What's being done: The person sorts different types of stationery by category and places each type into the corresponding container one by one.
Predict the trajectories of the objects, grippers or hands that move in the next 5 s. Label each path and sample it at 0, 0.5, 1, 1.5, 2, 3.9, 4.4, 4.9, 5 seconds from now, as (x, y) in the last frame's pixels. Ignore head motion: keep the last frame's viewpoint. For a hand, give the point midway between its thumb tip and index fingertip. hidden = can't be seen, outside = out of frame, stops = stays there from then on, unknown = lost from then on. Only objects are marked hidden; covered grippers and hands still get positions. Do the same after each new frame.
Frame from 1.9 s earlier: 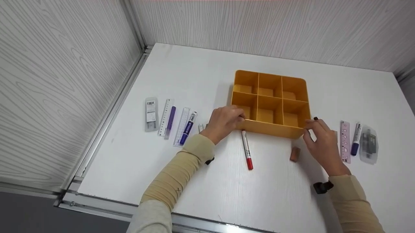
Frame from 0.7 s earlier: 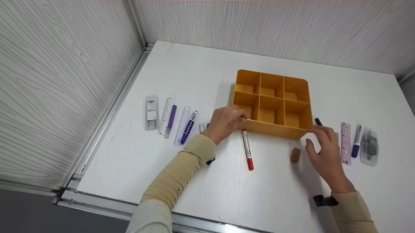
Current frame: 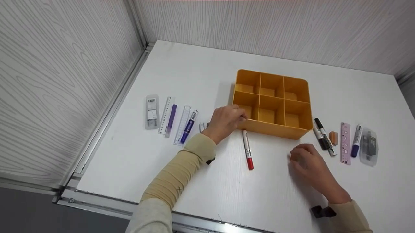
right hand: (289, 155) (289, 156) (288, 154) (291, 137) (288, 119) (285, 121) unknown

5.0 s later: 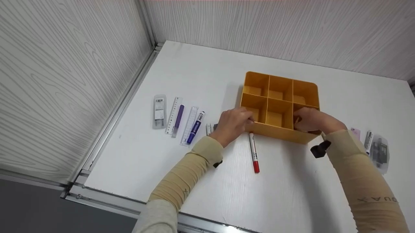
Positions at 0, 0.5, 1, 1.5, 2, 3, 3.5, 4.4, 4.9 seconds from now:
white marker with black cap: (328, 142) (328, 142) (328, 142) (328, 142) (328, 142) (325, 137) (327, 138) (332, 119) (326, 114)
right hand: (292, 122) (304, 117) (325, 116) (328, 131) (325, 142) (321, 142) (321, 139) (335, 130) (330, 123)

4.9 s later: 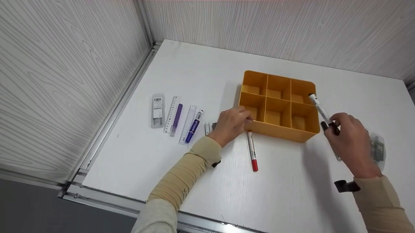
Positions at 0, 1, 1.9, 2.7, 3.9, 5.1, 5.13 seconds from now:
white marker with black cap: (324, 113) (291, 121) (276, 122) (267, 124) (267, 118) stops
right hand: (327, 122) (298, 125) (279, 123) (261, 122) (266, 120) (316, 122) (317, 122)

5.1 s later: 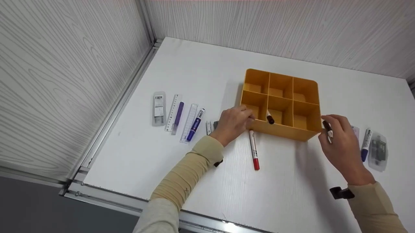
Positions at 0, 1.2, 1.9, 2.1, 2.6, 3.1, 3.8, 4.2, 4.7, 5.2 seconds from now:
black-capped marker with printed barrel: (329, 135) (329, 135) (335, 140) (335, 140) (334, 139) (335, 136) (339, 127) (333, 123) (322, 119) (306, 119)
right hand: (320, 121) (340, 139) (336, 148) (335, 148) (335, 146) (337, 145) (341, 135) (338, 130) (329, 127) (314, 127)

